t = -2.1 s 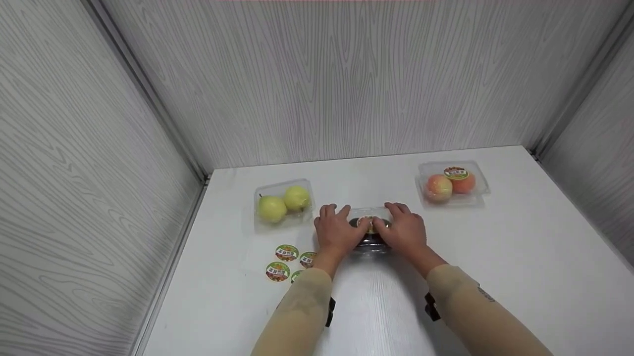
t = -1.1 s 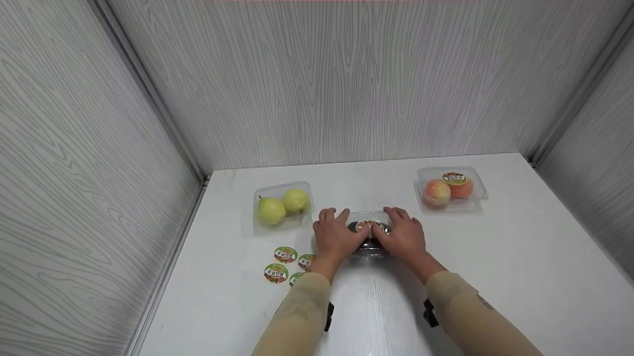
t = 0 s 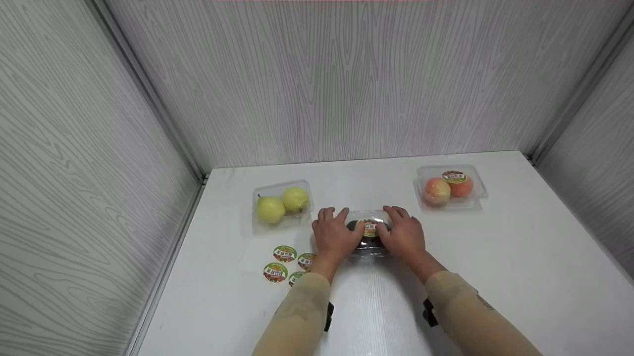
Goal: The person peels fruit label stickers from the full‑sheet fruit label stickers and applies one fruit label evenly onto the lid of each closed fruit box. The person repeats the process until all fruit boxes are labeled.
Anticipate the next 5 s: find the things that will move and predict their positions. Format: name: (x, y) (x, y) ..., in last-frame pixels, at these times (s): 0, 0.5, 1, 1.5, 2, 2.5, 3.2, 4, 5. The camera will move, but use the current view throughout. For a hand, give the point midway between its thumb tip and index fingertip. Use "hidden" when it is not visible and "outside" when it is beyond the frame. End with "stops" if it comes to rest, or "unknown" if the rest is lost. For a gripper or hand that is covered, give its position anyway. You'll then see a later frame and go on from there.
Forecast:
left hand: (350, 211) (353, 212) (353, 214) (354, 214) (353, 214) (351, 210) (351, 231) stops
right hand: (378, 210) (376, 211) (375, 212) (376, 213) (376, 213) (381, 208) (387, 231) stops

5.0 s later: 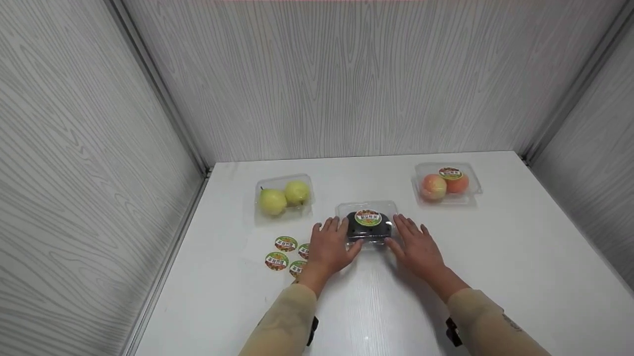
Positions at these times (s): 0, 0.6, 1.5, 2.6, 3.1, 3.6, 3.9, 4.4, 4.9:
oval fruit label sticker: (368, 218) (369, 212) (373, 202) (377, 191) (378, 187) (381, 182) (381, 180) stops
clear box of dark fruit: (369, 224) (370, 219) (373, 210) (376, 198) (378, 194) (381, 189) (382, 187) (383, 185) (383, 182)
left hand: (349, 225) (351, 219) (355, 209) (360, 198) (361, 192) (363, 188) (364, 186) (366, 183) (367, 181)
right hand: (386, 223) (388, 219) (390, 208) unknown

